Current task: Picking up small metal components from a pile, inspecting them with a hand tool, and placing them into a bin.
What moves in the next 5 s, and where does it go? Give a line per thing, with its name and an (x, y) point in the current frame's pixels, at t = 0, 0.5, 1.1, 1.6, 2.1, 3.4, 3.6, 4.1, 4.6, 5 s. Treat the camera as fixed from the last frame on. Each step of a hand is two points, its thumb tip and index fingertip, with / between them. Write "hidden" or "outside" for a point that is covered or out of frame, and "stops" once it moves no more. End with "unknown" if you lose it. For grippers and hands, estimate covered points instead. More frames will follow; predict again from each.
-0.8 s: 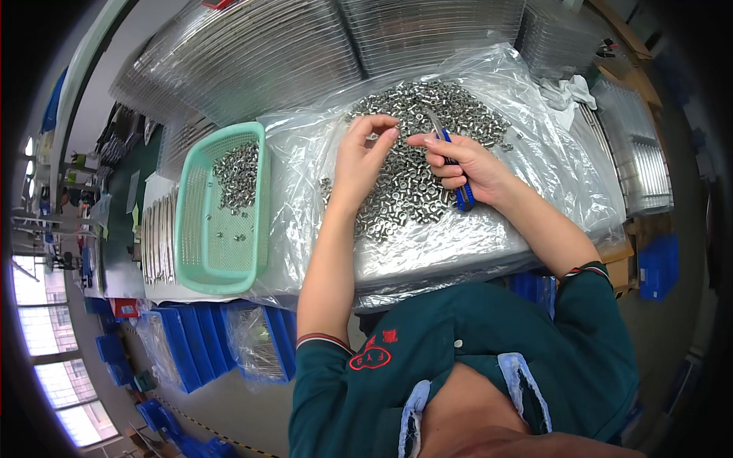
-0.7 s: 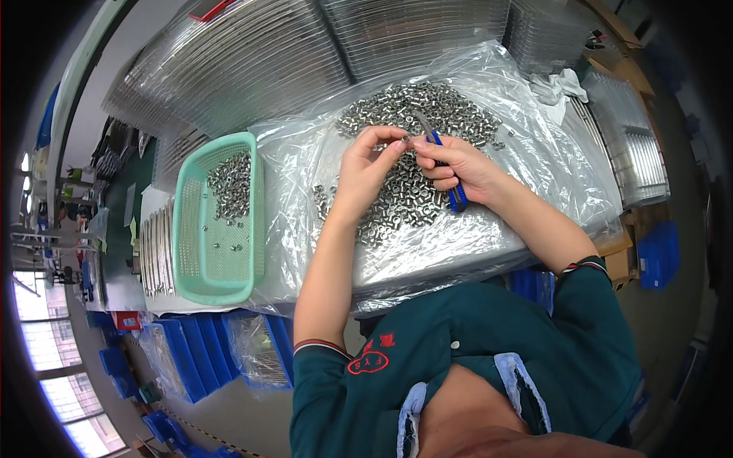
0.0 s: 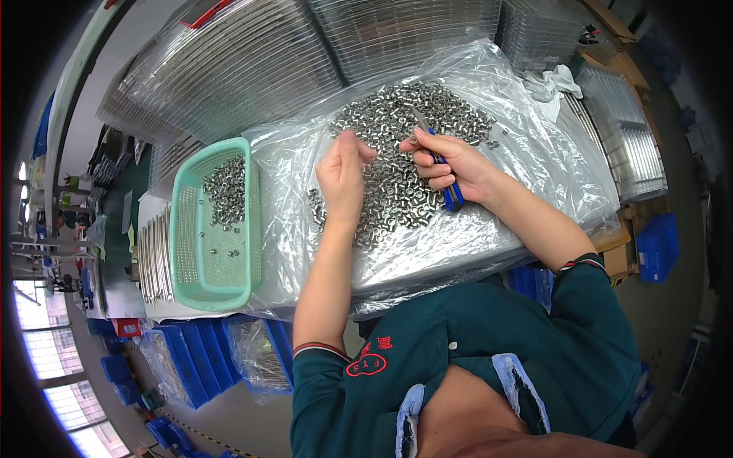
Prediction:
blue utility knife: (440, 161) (438, 162) (438, 162) (438, 160) (439, 159) (429, 141) (430, 136) (443, 146) (437, 158) (439, 155)
small metal fitting: (411, 140) (406, 142) (407, 141) (406, 143) (406, 143) (387, 132) (385, 133) (390, 136) (403, 146) hidden
left hand: (359, 137)/(371, 142) (404, 151)/(403, 138) (400, 149)/(402, 134) (402, 149)/(400, 133) (406, 152)/(407, 134) (382, 139)/(381, 126) (376, 135)/(381, 125) (389, 144)/(383, 117) (405, 153)/(401, 129) (323, 132)/(324, 118)
right hand: (417, 131)/(403, 149) (415, 138)/(416, 151) (414, 141)/(421, 152) (414, 141)/(409, 144) (414, 140)/(415, 150) (416, 146)/(412, 130) (419, 144)/(415, 125) (418, 136)/(409, 138) (413, 141)/(415, 155) (415, 139)/(401, 146)

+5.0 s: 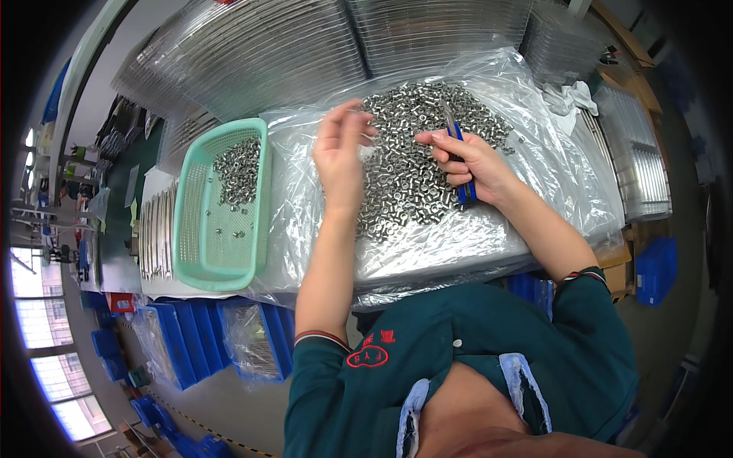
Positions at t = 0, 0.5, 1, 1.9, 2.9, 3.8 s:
small metal fitting: hidden hidden (376, 140) (425, 140) (433, 138) (432, 138)
left hand: (347, 119)/(349, 105) (363, 130)/(360, 126) (375, 143)/(369, 140) (424, 147)/(421, 134) (425, 148)/(420, 135) (428, 150)/(426, 133)
right hand: (436, 136)/(421, 142) (447, 123)/(431, 140) (437, 134)/(423, 147) (435, 138)/(430, 144) (440, 131)/(427, 145) (438, 136)/(440, 148)

